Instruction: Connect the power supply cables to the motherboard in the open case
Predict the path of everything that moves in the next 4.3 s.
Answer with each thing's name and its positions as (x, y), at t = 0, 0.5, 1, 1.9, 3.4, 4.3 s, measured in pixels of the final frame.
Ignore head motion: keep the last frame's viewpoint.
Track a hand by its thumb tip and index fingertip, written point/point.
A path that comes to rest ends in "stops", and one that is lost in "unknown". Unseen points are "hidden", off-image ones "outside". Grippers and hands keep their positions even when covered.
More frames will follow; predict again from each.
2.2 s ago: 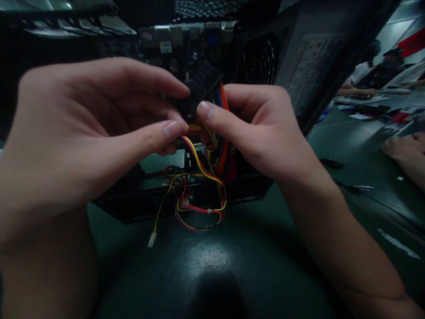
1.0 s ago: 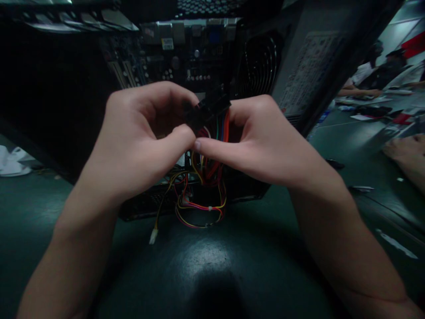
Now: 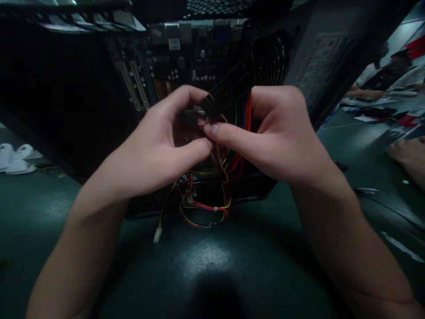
multicolored power supply cable bundle with black connector: (227, 120) (228, 117) (218, 146) (214, 160) (217, 167) (225, 163)
left hand: (212, 142)/(218, 112) (212, 137)/(222, 119) (220, 138)/(222, 116) (213, 145)/(223, 131) (209, 152)/(221, 144) (223, 150)/(221, 154)
right hand: (205, 131)/(219, 139) (201, 130)/(211, 131) (201, 132)/(214, 132) (198, 134)/(216, 138) (191, 142)/(212, 146) (199, 144)/(214, 135)

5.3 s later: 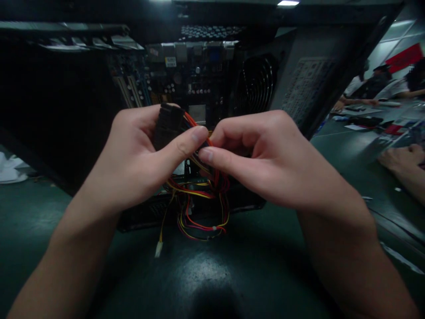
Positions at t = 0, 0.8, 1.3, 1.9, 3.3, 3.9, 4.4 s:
multicolored power supply cable bundle with black connector: (199, 165) (195, 153) (197, 181) (207, 161) (200, 169) (199, 176) (196, 177)
left hand: (209, 139)/(198, 145) (192, 117)/(178, 142) (199, 120)/(204, 140) (172, 141)/(188, 119) (191, 148)/(202, 143) (192, 165)/(198, 163) (193, 163)/(197, 164)
right hand: (190, 161)/(213, 174) (200, 137)/(192, 144) unknown

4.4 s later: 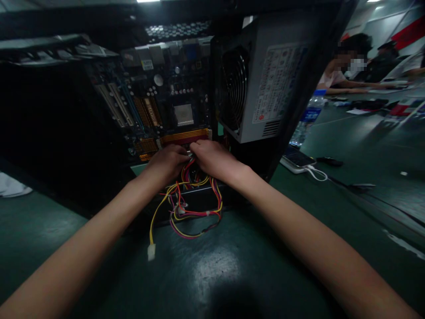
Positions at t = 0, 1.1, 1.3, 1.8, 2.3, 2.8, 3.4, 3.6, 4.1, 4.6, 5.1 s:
left hand: (186, 164)/(191, 165) (181, 162)/(187, 157) (179, 162)/(183, 154) (181, 159)/(186, 156) (180, 159)/(183, 158) (179, 158)/(183, 158) (181, 156)/(185, 158) (183, 156)/(185, 158) (182, 158)/(186, 158) (184, 159)/(188, 158) (183, 158)/(185, 157)
right hand: (200, 155)/(193, 154) (202, 162)/(197, 161) (202, 163)/(198, 162) (200, 161)/(197, 160) (199, 161)/(197, 160) (201, 160)/(197, 159) (196, 156)/(194, 157) (195, 155)/(194, 155) stops

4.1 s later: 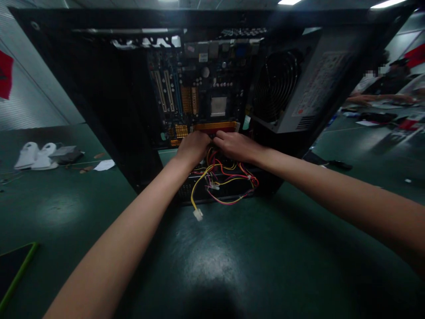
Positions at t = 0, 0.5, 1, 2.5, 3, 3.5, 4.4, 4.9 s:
multicolored power supply cable bundle with black connector: (216, 163) (215, 163) (215, 163) (215, 161) (215, 160) (219, 167) (224, 176) (225, 176)
left hand: (208, 145)/(209, 146) (210, 147)/(212, 147) (209, 146)/(208, 146) (210, 145)/(213, 149) (209, 144)/(209, 148) (221, 153)/(216, 147) (222, 156)/(214, 168) (221, 157)/(214, 168)
right hand: (219, 145)/(215, 144) (218, 146)/(217, 145) (218, 144)/(215, 143) (222, 139)/(220, 141) (223, 138)/(220, 141) (220, 139)/(219, 141) (236, 172)/(235, 178) (238, 169)/(238, 171)

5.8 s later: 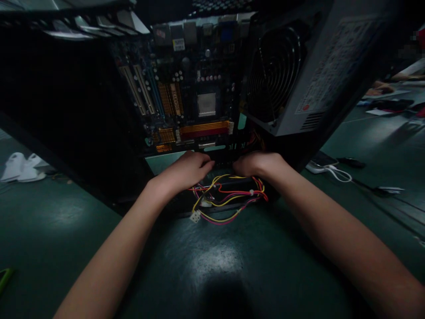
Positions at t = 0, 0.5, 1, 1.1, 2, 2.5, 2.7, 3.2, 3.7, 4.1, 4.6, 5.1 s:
multicolored power supply cable bundle with black connector: (222, 186) (221, 184) (219, 168) (218, 171) (213, 144) (221, 173) (218, 169) (218, 161) (217, 173) (217, 175) (214, 171) (210, 162)
left hand: (215, 164)/(210, 174) (216, 159)/(216, 165) (219, 157)/(218, 165) (218, 156)/(213, 171) (208, 140)/(202, 136) (210, 156)/(214, 154) (209, 153)/(213, 141) (204, 148)/(210, 132) (207, 157)/(207, 154) (208, 160)/(208, 156) (206, 157)/(208, 153) (202, 149)/(208, 148)
right hand: (239, 171)/(238, 174) (210, 151)/(214, 163) (205, 155)/(191, 130) (205, 160)/(189, 133) (201, 152)/(216, 152) (209, 152)/(205, 156) (208, 160)/(194, 157) (213, 144)/(203, 140) (206, 163)/(197, 160) (206, 163)/(198, 162) (207, 157)/(199, 155) (212, 145)/(210, 140)

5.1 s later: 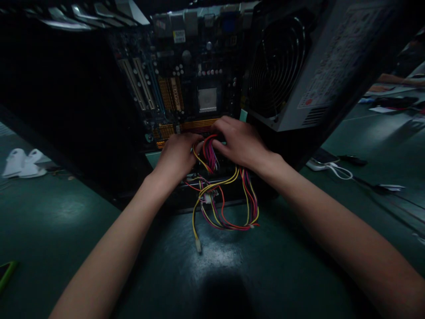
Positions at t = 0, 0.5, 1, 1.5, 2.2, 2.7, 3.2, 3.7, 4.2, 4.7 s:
multicolored power supply cable bundle with black connector: (210, 159) (208, 164) (209, 164) (208, 168) stops
left hand: (202, 145)/(208, 145) (197, 145)/(203, 138) (199, 149)/(203, 148) (196, 156)/(199, 153) (202, 154)/(206, 153) (201, 154)/(204, 154) (196, 151)/(200, 152) (192, 155)/(194, 156) (194, 156)/(197, 156) (199, 153)/(201, 155)
right hand: (213, 141)/(211, 136) (214, 148)/(212, 144) (213, 147)/(209, 143) (211, 154)/(208, 150) (215, 150)/(210, 149) (217, 152)/(212, 151) (218, 147)/(212, 146) (215, 153)/(209, 152) (214, 153)/(206, 152) (217, 150)/(211, 149)

